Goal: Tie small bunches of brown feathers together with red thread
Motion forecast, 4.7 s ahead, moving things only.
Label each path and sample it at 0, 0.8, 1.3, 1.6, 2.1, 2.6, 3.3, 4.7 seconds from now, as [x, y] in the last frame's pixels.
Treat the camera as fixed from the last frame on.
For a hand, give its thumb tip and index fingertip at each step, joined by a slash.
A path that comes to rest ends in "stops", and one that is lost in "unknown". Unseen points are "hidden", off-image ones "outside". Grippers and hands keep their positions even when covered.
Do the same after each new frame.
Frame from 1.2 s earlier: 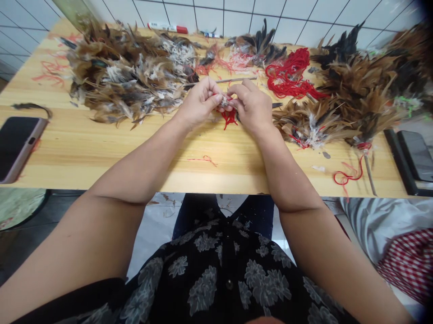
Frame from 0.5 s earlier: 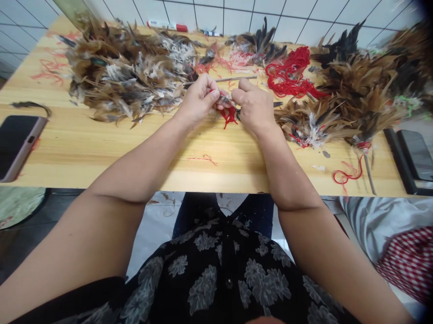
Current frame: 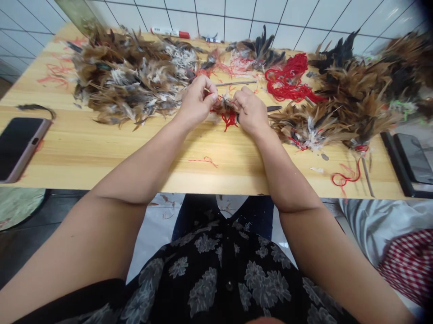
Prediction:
left hand: [225, 94]/[210, 95] [224, 99]/[215, 103] [223, 107]/[213, 105] [224, 112]/[214, 104] [219, 119]/[221, 117] [221, 117]/[223, 110] [225, 119]/[225, 115] [230, 110]/[225, 107]
right hand: [232, 102]/[228, 110] [227, 112]/[224, 119] [228, 119]/[224, 123] [228, 114]/[224, 115] [221, 112]/[222, 114] [229, 115]/[222, 112] [229, 117]/[223, 115] [219, 108]/[226, 108]

